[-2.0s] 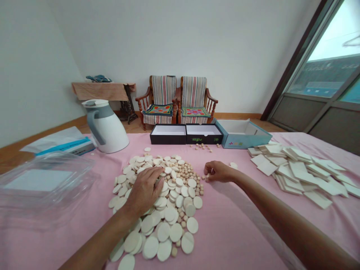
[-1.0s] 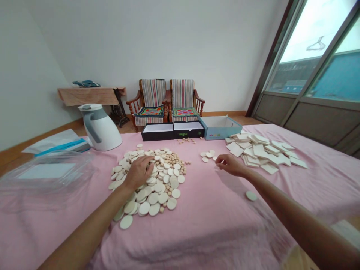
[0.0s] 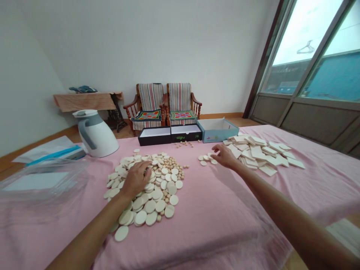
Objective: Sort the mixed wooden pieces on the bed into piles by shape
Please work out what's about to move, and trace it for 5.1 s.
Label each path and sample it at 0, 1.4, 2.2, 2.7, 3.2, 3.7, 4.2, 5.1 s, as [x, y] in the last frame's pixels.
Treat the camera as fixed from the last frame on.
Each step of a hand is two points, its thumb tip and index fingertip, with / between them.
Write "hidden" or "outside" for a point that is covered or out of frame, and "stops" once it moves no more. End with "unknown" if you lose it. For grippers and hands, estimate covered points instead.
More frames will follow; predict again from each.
round wooden disc: hidden [168, 157] [195, 154] hidden hidden hidden hidden hidden
small wooden bead: hidden hidden hidden hidden hidden [170, 159] [174, 150] hidden
right hand: [214, 155]/[213, 151] [170, 159]/[167, 159] [196, 151]/[194, 154] [177, 157]/[170, 157] [177, 159]/[172, 159] [173, 160]/[170, 159] [177, 152]/[173, 150] [180, 160]/[176, 160]

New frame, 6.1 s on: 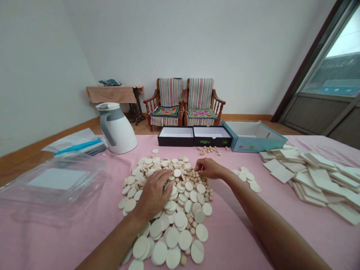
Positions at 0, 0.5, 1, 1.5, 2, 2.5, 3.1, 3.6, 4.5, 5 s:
small wooden bead: hidden hidden hidden hidden [193, 168] [202, 162] hidden hidden hidden hidden
small wooden bead: hidden hidden hidden hidden hidden hidden hidden hidden [202, 177] [207, 161]
right hand: [203, 173]/[198, 173] [200, 168]/[196, 168] [202, 167]/[198, 167] [198, 169]/[191, 169] [198, 170]/[192, 168] [204, 163]/[202, 164] [206, 167]/[203, 167] [213, 182]/[205, 180] [208, 180]/[202, 177] [211, 165]/[207, 165]

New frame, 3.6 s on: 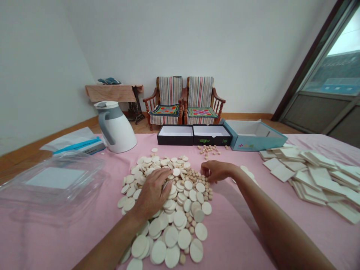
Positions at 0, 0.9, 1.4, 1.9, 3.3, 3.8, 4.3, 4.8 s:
small wooden bead: hidden [201, 176] [207, 159] hidden hidden hidden hidden hidden
small wooden bead: hidden hidden hidden hidden [191, 168] [206, 153] hidden hidden
small wooden bead: hidden hidden hidden hidden hidden hidden [206, 182] [213, 163]
right hand: [212, 181]/[205, 179] [207, 179]/[201, 176] [210, 164]/[207, 164] [203, 171]/[196, 170] [195, 170]/[192, 170] [208, 154]/[207, 154] [213, 184]/[207, 183] [216, 166]/[213, 164]

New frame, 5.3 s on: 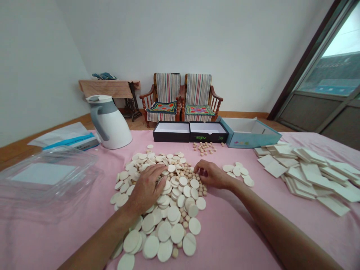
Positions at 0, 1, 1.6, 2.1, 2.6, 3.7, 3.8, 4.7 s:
small wooden bead: hidden hidden hidden [197, 179] [209, 159] hidden hidden hidden
right hand: [202, 177]/[195, 174] [210, 165]/[202, 161] [210, 155]/[204, 151] [201, 183]/[197, 180] [211, 160]/[208, 160] [212, 163]/[209, 161] [208, 169]/[205, 169] [204, 171]/[201, 170]

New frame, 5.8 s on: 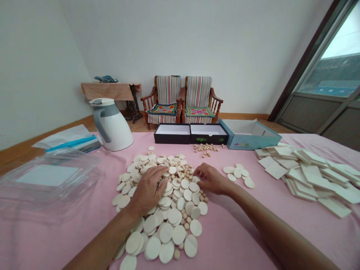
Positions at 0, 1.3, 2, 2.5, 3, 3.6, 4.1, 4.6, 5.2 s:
round wooden disc: [196, 179] [235, 162] hidden hidden hidden hidden hidden hidden hidden
round wooden disc: hidden hidden hidden hidden [178, 157] [235, 167] hidden hidden hidden
small wooden bead: hidden hidden hidden hidden hidden hidden hidden [203, 168] [213, 154]
right hand: [201, 183]/[195, 178] [235, 160]/[233, 162] [203, 175]/[198, 167] [220, 166]/[218, 162] [179, 156]/[177, 155] [232, 167]/[230, 163] [205, 167]/[201, 167] [206, 169]/[203, 169] [217, 157]/[212, 154]

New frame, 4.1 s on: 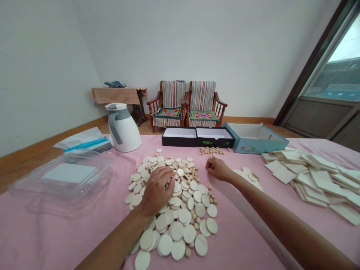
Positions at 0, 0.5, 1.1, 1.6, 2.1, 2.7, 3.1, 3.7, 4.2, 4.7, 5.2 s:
small wooden bead: hidden [210, 170] [219, 156] hidden hidden hidden hidden hidden hidden hidden hidden
small wooden bead: hidden hidden [210, 187] [207, 184] [218, 156] hidden hidden hidden hidden hidden hidden
round wooden disc: hidden hidden hidden hidden hidden [190, 160] [235, 174] hidden hidden hidden hidden
round wooden disc: hidden hidden hidden hidden hidden hidden hidden [196, 167] [241, 181] hidden hidden
round wooden disc: hidden hidden hidden hidden hidden hidden hidden hidden hidden [195, 166] [237, 175]
right hand: [212, 169]/[208, 169] [213, 171]/[210, 171] [224, 159]/[219, 157] [213, 187]/[209, 189] [219, 159]/[214, 156] [192, 161]/[188, 159] [237, 176]/[232, 173] [199, 169]/[195, 167] [246, 184]/[240, 184] [198, 168]/[194, 168] [241, 179]/[235, 179]

